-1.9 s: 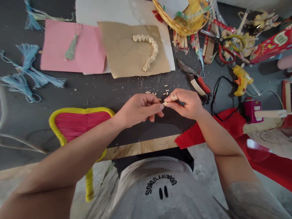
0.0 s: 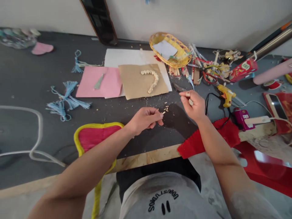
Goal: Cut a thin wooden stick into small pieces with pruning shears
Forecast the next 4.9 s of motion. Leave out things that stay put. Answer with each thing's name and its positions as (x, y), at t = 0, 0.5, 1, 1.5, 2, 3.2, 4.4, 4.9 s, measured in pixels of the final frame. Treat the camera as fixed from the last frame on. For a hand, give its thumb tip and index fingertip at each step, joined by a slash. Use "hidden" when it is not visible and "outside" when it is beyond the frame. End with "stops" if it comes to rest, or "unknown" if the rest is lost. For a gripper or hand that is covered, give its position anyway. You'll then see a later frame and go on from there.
thin wooden stick: (162, 114) (158, 113) (152, 117) (147, 111) (145, 109) (153, 111) (151, 112) (154, 109)
pruning shears with red and white handles: (187, 95) (185, 94) (192, 93) (193, 89) (167, 105) (168, 108) (169, 107) (173, 104)
left hand: (164, 116)/(160, 121) (163, 113)/(158, 119) (162, 109)/(157, 116) (156, 101)/(154, 108) (154, 102)/(154, 106) (159, 110)/(159, 117) (158, 108)/(160, 114) (158, 108)/(158, 112)
right hand: (184, 97)/(180, 95) (185, 101)/(188, 101) (191, 97)/(193, 101) (186, 103)/(184, 95) (178, 111)/(171, 108) (170, 114)/(168, 97) (174, 110)/(169, 101) (177, 109)/(173, 95)

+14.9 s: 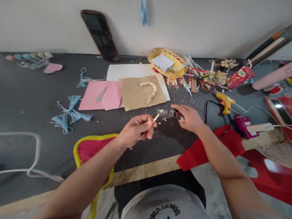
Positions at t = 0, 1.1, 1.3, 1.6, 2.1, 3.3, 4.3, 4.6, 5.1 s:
thin wooden stick: (152, 123) (150, 120) (150, 121) (150, 121) (150, 121) (150, 120) (148, 117) (148, 116) (146, 114)
pruning shears with red and white handles: (174, 113) (172, 112) (172, 112) (172, 112) (172, 113) (171, 112) (167, 114) (168, 113) (183, 100)
left hand: (156, 121)/(153, 128) (153, 120)/(152, 125) (153, 120)/(152, 125) (153, 120)/(152, 125) (154, 120)/(152, 125) (152, 117)/(151, 124) (151, 116)/(151, 118) (150, 116)/(152, 116) (147, 114)/(150, 112)
right hand: (178, 117)/(170, 108) (176, 116)/(170, 107) (175, 116)/(170, 107) (175, 116)/(170, 107) (176, 117)/(170, 106) (176, 117)/(169, 107) (175, 120)/(171, 119) (175, 119)/(172, 119) (183, 109)/(185, 107)

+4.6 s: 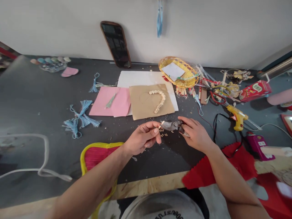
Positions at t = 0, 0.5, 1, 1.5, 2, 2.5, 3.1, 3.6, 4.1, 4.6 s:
thin wooden stick: (157, 130) (155, 127) (161, 132) (161, 133) (162, 133) (160, 136) (157, 135) stops
pruning shears with red and white handles: (177, 126) (193, 113) (193, 113) (195, 116) stops
left hand: (160, 130)/(161, 128) (156, 128)/(159, 124) (160, 134)/(165, 132) (161, 133)/(165, 132) (162, 133)/(165, 134) (166, 138)/(169, 137) (165, 137)/(168, 137) (165, 138)/(169, 137) (166, 138)/(168, 138) (165, 137)/(167, 135)
right hand: (183, 132)/(180, 130) (191, 120)/(194, 118) (198, 116)/(193, 113) (204, 113)/(199, 110) (181, 131)/(178, 125) (174, 137)/(172, 143) (178, 132)/(175, 132) (176, 134)/(172, 134) (177, 132)/(174, 133) (191, 125)/(186, 121)

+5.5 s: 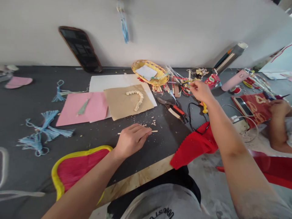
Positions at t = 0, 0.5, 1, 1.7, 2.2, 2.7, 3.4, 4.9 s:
thin wooden stick: (139, 132) (138, 134) (134, 130) (130, 129) (132, 128) (143, 127) (144, 128) (144, 130)
scissors with red and yellow handles: (185, 86) hidden hidden (187, 89) (152, 125) (154, 128) (153, 129) (159, 128)
left hand: (150, 133)/(152, 132) (149, 133)/(152, 132) (145, 130)/(149, 129) (142, 126)/(145, 125) (138, 121)/(140, 121) (144, 127)/(146, 128) (145, 128)/(147, 131) (147, 128)/(144, 135)

